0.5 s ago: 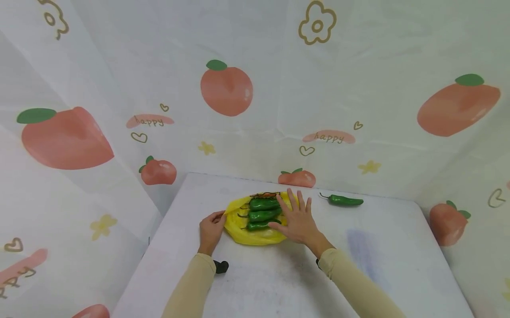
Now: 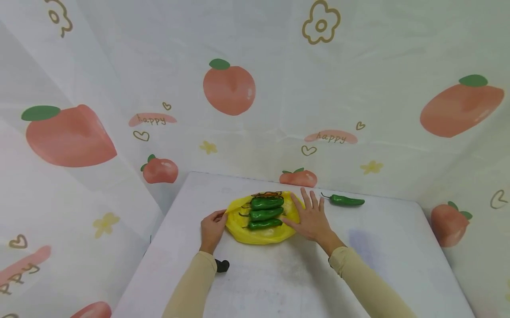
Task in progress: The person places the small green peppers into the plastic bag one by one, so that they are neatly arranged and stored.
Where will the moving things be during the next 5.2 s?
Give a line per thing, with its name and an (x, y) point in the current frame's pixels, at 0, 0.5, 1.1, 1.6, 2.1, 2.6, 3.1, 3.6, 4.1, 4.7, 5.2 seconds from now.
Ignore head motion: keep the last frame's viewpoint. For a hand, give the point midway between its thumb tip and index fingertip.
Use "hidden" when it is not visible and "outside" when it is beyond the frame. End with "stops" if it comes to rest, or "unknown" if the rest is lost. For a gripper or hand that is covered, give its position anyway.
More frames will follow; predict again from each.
small green pepper: (346, 201) (346, 201) (346, 201) (346, 201) (346, 201) (345, 200) (344, 200) (343, 204) (342, 208) (339, 214) (334, 211)
right hand: (286, 208) (303, 205) (317, 201) (327, 201) (335, 201) (337, 201) (339, 201) (339, 206) (340, 210) (335, 215) (332, 211)

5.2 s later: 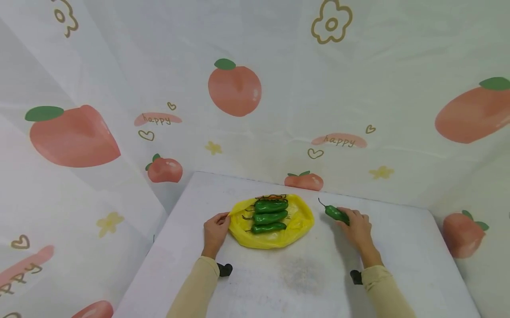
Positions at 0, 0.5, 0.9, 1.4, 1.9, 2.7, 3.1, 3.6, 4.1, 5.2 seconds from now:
small green pepper: (340, 216) (336, 213) (329, 213) (318, 211) (306, 212) (279, 212) (269, 211) stops
right hand: (338, 216) (334, 214) (327, 214) (315, 212) (302, 212) (273, 212) (263, 211) stops

